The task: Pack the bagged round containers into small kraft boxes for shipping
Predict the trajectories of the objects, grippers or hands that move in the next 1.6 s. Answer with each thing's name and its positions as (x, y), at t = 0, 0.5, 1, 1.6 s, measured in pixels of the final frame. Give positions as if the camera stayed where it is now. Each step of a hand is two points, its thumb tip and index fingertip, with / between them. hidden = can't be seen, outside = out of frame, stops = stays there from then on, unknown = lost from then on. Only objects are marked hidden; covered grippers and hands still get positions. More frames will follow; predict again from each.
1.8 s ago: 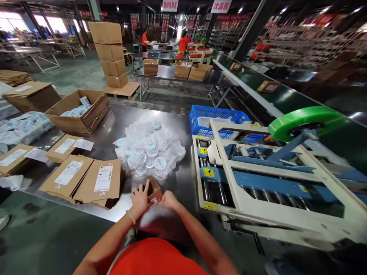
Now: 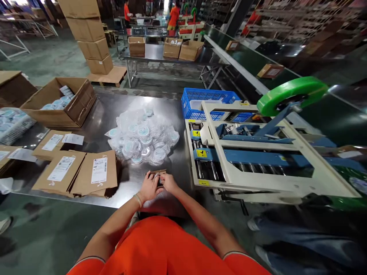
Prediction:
small kraft box: (159, 178) (157, 179) (157, 181) (189, 144)
left hand: (162, 189)/(161, 178) (154, 183)/(153, 175) (155, 186)/(151, 173) (187, 150)/(183, 141)
right hand: (162, 180)/(161, 182) (163, 184)/(162, 187) (165, 184)/(160, 176) (180, 190)/(182, 182)

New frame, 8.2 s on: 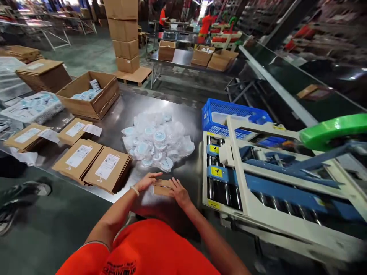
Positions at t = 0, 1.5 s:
left hand: (161, 183)/(163, 176) (172, 168)/(176, 159)
right hand: (171, 191)/(167, 180) (193, 193)/(193, 192)

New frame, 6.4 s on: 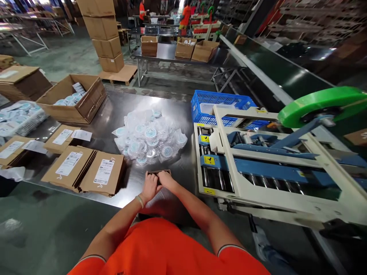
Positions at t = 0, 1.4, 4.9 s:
small kraft box: (159, 176) (160, 179) outside
small kraft box: (103, 173) (103, 173) (156, 181)
left hand: (162, 185)/(159, 182) (153, 177)/(154, 171) (151, 192)/(154, 186)
right hand: (157, 178)/(156, 180) (165, 182)/(160, 174) (156, 193)/(154, 194)

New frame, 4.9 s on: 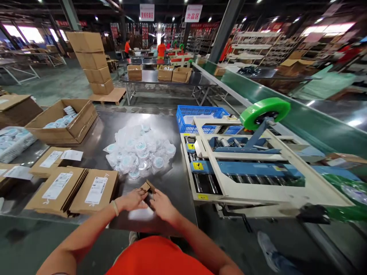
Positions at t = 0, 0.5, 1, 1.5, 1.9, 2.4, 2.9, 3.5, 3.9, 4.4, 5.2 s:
small kraft box: (149, 192) (150, 193) (145, 197) (146, 193) (151, 191) (160, 196) (161, 188) (162, 190) (158, 190) (161, 193) (193, 156)
bagged round container: (159, 163) (159, 163) (159, 163) (159, 163) (158, 164) (165, 187) (164, 190) (162, 192) (159, 191) hidden hidden
left hand: (145, 204)/(147, 198) (146, 203)/(146, 204) (150, 192)/(143, 179) (148, 199)/(141, 183) (151, 201)/(147, 183) (165, 197)/(159, 183) (163, 197)/(160, 194) (158, 194)/(159, 189) (158, 194)/(157, 186) (158, 202)/(154, 185) (196, 161)/(193, 151)
right hand: (150, 205)/(148, 207) (156, 199)/(155, 183) (149, 209)/(148, 191) (152, 193)/(152, 192) (158, 165)/(155, 164) (169, 196)/(163, 195) unknown

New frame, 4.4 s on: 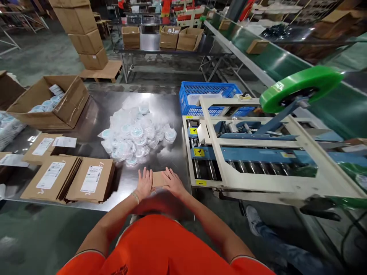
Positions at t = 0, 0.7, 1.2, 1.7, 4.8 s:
small kraft box: (159, 180) (201, 135) hidden hidden hidden
small kraft box: (91, 180) (91, 180) (91, 180) (107, 174) (151, 179)
left hand: (155, 188)/(152, 172) (198, 146)/(194, 136) (120, 170)/(122, 163) (96, 188)/(96, 186) (152, 181)/(149, 168)
right hand: (163, 185)/(161, 173) (176, 182)/(179, 173) (169, 175)/(168, 173) (116, 180)/(118, 177) (168, 128)/(171, 127)

